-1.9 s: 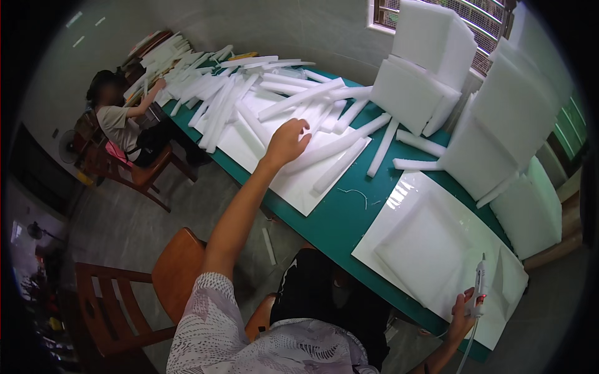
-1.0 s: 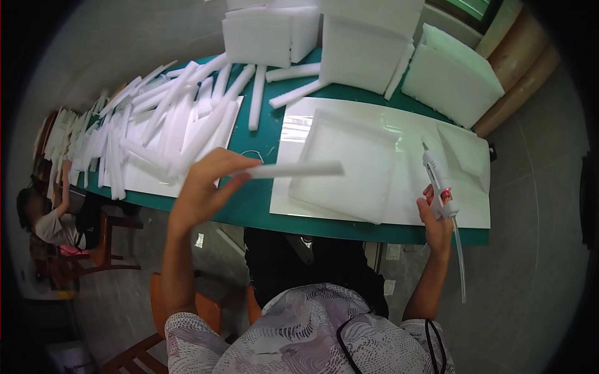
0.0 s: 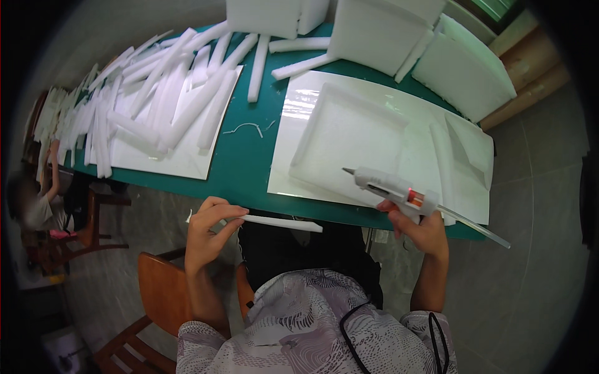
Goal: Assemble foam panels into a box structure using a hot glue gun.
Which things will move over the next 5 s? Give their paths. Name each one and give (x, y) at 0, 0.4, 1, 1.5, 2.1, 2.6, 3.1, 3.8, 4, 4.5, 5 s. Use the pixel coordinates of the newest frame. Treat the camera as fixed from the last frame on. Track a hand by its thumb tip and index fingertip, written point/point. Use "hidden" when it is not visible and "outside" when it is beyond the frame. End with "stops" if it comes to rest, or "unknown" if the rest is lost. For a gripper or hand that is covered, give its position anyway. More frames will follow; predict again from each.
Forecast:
white hot glue gun: (398, 192) (350, 185) (352, 184) (367, 188) (390, 202) (394, 205) (416, 215) (421, 221) (420, 221) (431, 223) (421, 211)
white foam strip: (267, 222) (267, 237) (269, 236) (272, 235) (277, 235) (279, 235) (280, 234) (285, 234) (284, 234) (288, 237) (343, 230)
left hand: (241, 221)/(244, 211) (246, 237)/(248, 228) (249, 236)/(252, 230) (252, 237)/(254, 229) (255, 235)/(258, 227) (257, 236)/(259, 228) (257, 236)/(260, 228) (261, 235)/(264, 227) (261, 235)/(265, 227) (262, 236)/(265, 227) (307, 223)/(316, 213)
right hand: (392, 210)/(388, 204) (346, 204)/(351, 205) (349, 204)/(352, 206) (364, 210)/(361, 198) (387, 221)/(384, 215) (390, 224)/(387, 218) (413, 232)/(407, 221) (417, 237)/(413, 227) (416, 238)/(413, 232) (424, 244)/(421, 233) (387, 247)/(401, 222)

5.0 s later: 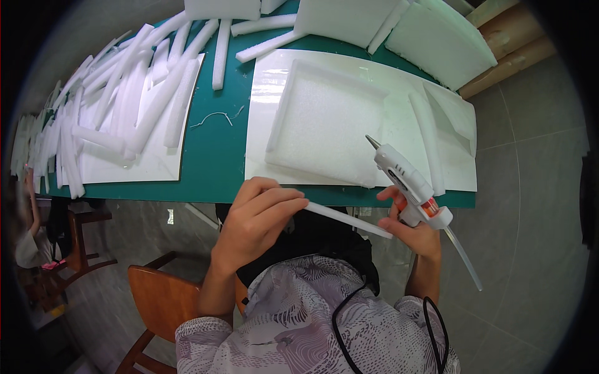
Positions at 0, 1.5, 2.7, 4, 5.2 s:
white hot glue gun: (412, 185) (397, 156) (390, 161) (382, 164) (385, 171)
white foam strip: (332, 214) (320, 168) (320, 167) (318, 168) (321, 172)
left hand: (291, 212)/(301, 200) (254, 155)/(275, 138) (273, 151)/(276, 139) stops
right hand: (380, 226)/(391, 198) (372, 182)/(382, 172) (369, 181)/(375, 170) (367, 182)/(373, 171) (369, 188)/(373, 179)

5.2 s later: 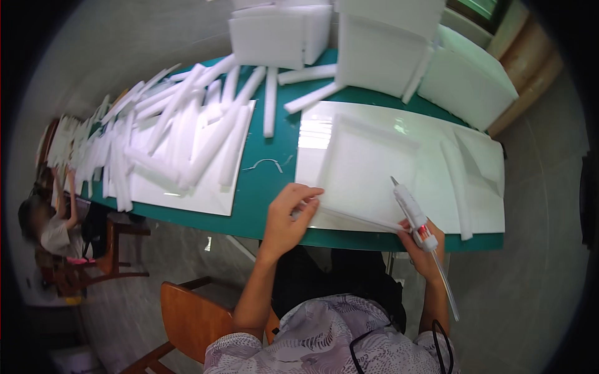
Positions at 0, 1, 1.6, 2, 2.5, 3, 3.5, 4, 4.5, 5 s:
white hot glue gun: (415, 217) (409, 218) (410, 217) (409, 218) (408, 218) (413, 216) (420, 216) (418, 216) (427, 217) (440, 215)
left hand: (313, 201)/(318, 191) (311, 203)/(315, 192) (310, 201)/(314, 191) (310, 202)/(314, 191) (310, 202)/(314, 192) (306, 200)/(313, 187) (312, 207)/(313, 186) (314, 210)/(315, 190) (315, 212)/(311, 185) (249, 207)/(244, 190)

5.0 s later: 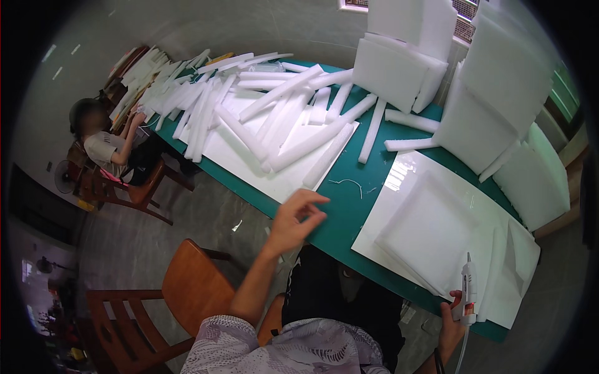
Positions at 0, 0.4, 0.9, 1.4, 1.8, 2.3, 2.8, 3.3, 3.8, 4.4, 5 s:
white hot glue gun: (469, 294) (471, 293) (475, 293) (492, 295) (490, 265) (488, 257) (490, 257) (485, 275) (481, 283) (477, 296) (470, 306)
white foam strip: (320, 106) (320, 106) (322, 103) (305, 93) (262, 122) (320, 190) stops
left hand: (323, 216)/(327, 200) (282, 170)/(281, 171) (316, 123)/(319, 110) (278, 95)/(284, 86) (225, 149)/(223, 136) (276, 202)/(276, 189) (280, 203)/(280, 191) (280, 202)/(280, 190) unknown
right hand: (442, 305)/(459, 290) (446, 304)/(462, 289) (450, 305)/(464, 293) (475, 299)/(478, 293) (481, 278)/(477, 277) (481, 266)/(478, 266) (482, 266)/(479, 268) (477, 286)/(476, 277) (472, 294)/(473, 284) (470, 308)/(468, 298) (461, 320)/(461, 317)

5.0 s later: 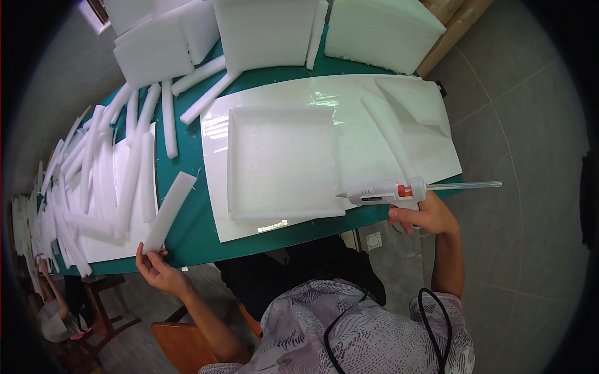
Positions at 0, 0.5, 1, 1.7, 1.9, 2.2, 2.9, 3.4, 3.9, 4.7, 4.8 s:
white hot glue gun: (390, 194) (397, 194) (403, 192) (458, 115) (445, 95) (409, 112) stops
white foam strip: (168, 212) (169, 212) (169, 212) (167, 211) (169, 210) (171, 211) (300, 270) (380, 166) (351, 164) (344, 164) (344, 164)
left hand: (148, 252)/(141, 242) (148, 253)/(141, 242) (148, 252)/(141, 241) (147, 250)/(140, 240) (148, 249)/(141, 239) (150, 249)/(143, 238) (265, 256)/(275, 248) (188, 221)/(181, 207) (196, 218)/(193, 206) unknown
right hand: (392, 214)/(391, 210) (398, 217)/(391, 208) (404, 217)/(398, 209) (453, 139)/(458, 122) (444, 114)/(449, 99) (413, 132)/(419, 115) (329, 281)/(311, 258) (383, 146)/(380, 127) (352, 144)/(348, 134) (343, 145)/(340, 139) (342, 145)/(339, 139)

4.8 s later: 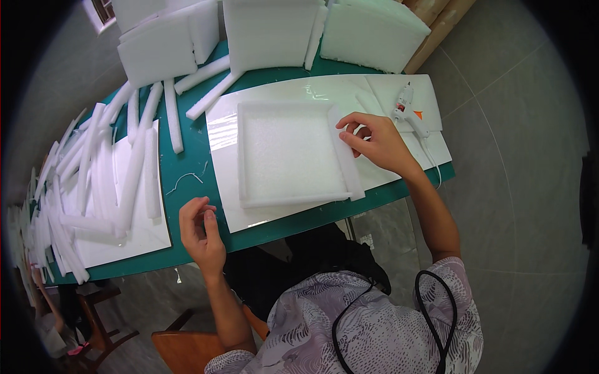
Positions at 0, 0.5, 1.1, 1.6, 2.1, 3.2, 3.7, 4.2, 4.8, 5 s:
left hand: (207, 212)/(204, 199) (208, 212)/(205, 200) (317, 207)/(332, 192) (316, 209)/(334, 195) (316, 208)/(334, 195) (317, 207)/(334, 194) (317, 207)/(334, 194) (316, 207)/(334, 193) (226, 210)/(202, 185) (217, 216)/(194, 196)
right hand: (344, 136)/(340, 131) (343, 134)/(341, 128) (344, 153)/(333, 129) (343, 152)/(331, 127) (344, 151)/(334, 127) (342, 152)/(338, 120) stops

